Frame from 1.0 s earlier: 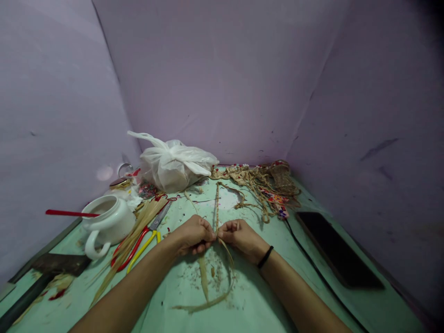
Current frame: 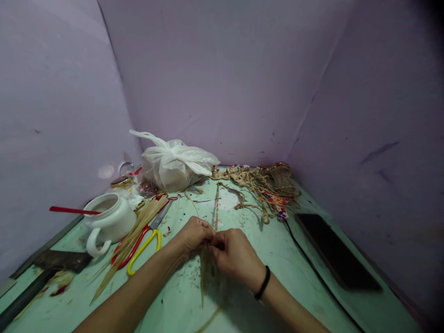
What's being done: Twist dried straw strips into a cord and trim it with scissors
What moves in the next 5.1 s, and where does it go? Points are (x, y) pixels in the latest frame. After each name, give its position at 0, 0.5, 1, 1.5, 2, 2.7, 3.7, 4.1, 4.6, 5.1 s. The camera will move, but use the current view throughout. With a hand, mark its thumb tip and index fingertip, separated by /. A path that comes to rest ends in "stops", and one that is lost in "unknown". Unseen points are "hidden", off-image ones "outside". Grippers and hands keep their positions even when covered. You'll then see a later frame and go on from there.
left hand: (215, 237)/(213, 239) (213, 238)/(213, 240) (210, 240)/(210, 244) (219, 248)/(215, 258) (213, 242)/(212, 245) (212, 244)/(211, 246) (216, 254)/(218, 257) (215, 236)/(217, 245) (214, 248)/(213, 251) (215, 245)/(212, 248)
right hand: (213, 248)/(214, 257) (209, 234)/(213, 238) (216, 237)/(217, 242) (215, 239)/(219, 240) (217, 240)/(218, 242) (215, 252)/(217, 260) (218, 243)/(219, 243) (214, 242)/(217, 244) (224, 245)/(222, 251) (217, 245)/(220, 252)

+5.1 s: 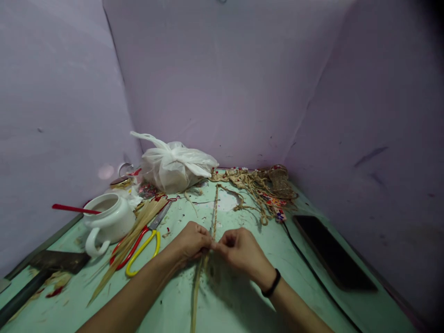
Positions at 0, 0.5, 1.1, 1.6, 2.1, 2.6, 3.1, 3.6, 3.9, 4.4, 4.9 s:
left hand: (214, 246)/(211, 248) (211, 247)/(211, 251) (211, 237)/(211, 246) (213, 247)/(209, 252) (213, 250)/(210, 254) (212, 247)/(212, 250) (212, 259)/(212, 267) (214, 246)/(216, 251) (199, 225)/(200, 218) (211, 252)/(208, 254) (212, 253)/(212, 255)
right hand: (216, 245)/(219, 253) (214, 243)/(220, 250) (214, 248)/(216, 248) (218, 250)/(216, 249) (220, 258)/(217, 265) (214, 241)/(216, 250) (215, 250)/(216, 252) (215, 251)/(216, 250) (216, 251)/(216, 250) (218, 254)/(217, 255) (222, 255)/(220, 255)

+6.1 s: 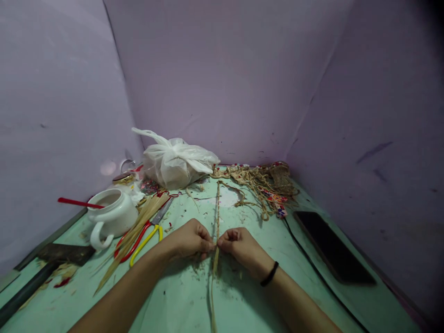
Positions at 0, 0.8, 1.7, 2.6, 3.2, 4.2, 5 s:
dried straw strip: hidden hidden (191, 262) (181, 292) (193, 301) (209, 295) (228, 296)
left hand: (213, 250)/(211, 255) (155, 211)/(154, 210) (199, 246)/(202, 249) (211, 246)/(210, 249) (212, 246)/(209, 251) (219, 245)/(216, 250) (216, 247)/(214, 249)

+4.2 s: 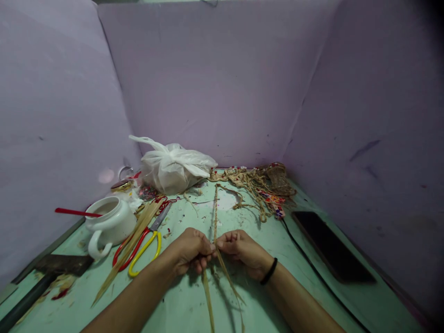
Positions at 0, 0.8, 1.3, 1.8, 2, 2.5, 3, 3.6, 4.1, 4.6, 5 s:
dried straw strip: (208, 301) (228, 301) (219, 300) (206, 302) (198, 309) hidden hidden hidden hidden hidden hidden
left hand: (217, 250)/(215, 255) (215, 252)/(212, 253) (214, 249)/(212, 252) (210, 255)/(210, 258) (206, 258)/(207, 266) (208, 243)/(211, 248) (210, 255)/(208, 258) (211, 251)/(209, 253) (210, 257)/(210, 261) (196, 247)/(194, 254) (149, 219)/(151, 213)
right hand: (217, 249)/(218, 255) (224, 255)/(223, 261) (219, 250)/(224, 257) (210, 250)/(214, 256) (214, 251)/(214, 256) (210, 250)/(213, 252) (218, 253)/(219, 258) (214, 256)/(218, 262) stops

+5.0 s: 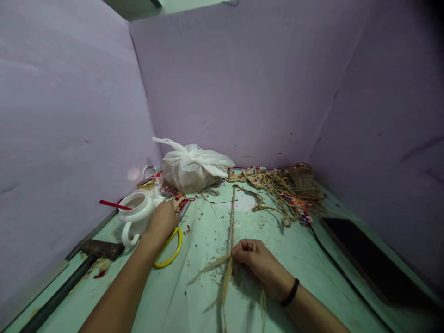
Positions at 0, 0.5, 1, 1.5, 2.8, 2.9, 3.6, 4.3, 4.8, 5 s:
dried straw strip: hidden hidden (223, 261) (218, 263) (196, 283) (198, 297) (219, 303) (218, 302) (220, 306) (222, 307)
left hand: (172, 215)/(173, 210) (176, 210)/(174, 211) (213, 267)/(215, 273) (224, 249)/(223, 258) (226, 257)/(225, 262) (229, 256)/(227, 260) (238, 260)/(233, 257) (237, 257)/(236, 264) stops
right hand: (234, 256)/(238, 260) (235, 257)/(238, 260) (235, 258)/(238, 260) (235, 256)/(236, 258) (235, 257)/(235, 258) (235, 256)/(235, 256) (234, 253)/(241, 258) (238, 256)/(241, 261) (242, 264)/(241, 272) (237, 271)/(235, 284)

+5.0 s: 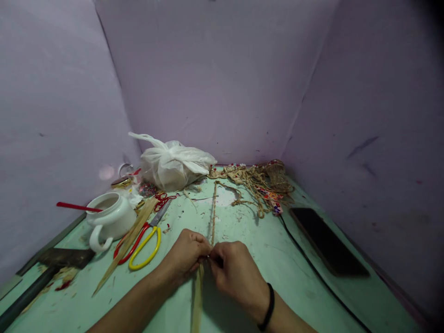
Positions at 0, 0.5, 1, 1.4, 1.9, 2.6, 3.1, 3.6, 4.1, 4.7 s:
left hand: (210, 251)/(209, 256) (211, 253)/(209, 256) (206, 258)/(208, 266) (209, 254)/(208, 265) (208, 255)/(204, 261) (207, 257)/(207, 260) (209, 258)/(209, 261) (208, 260)/(208, 264) (205, 263)/(206, 269) (213, 268)/(214, 277)
right hand: (212, 264)/(210, 276) (208, 244)/(211, 254) (210, 250)/(212, 253) (208, 253)/(212, 251) (207, 257)/(210, 253) (210, 268)/(216, 279) (204, 252)/(214, 262) (209, 254)/(218, 258) (211, 255)/(219, 261) (216, 258)/(214, 258)

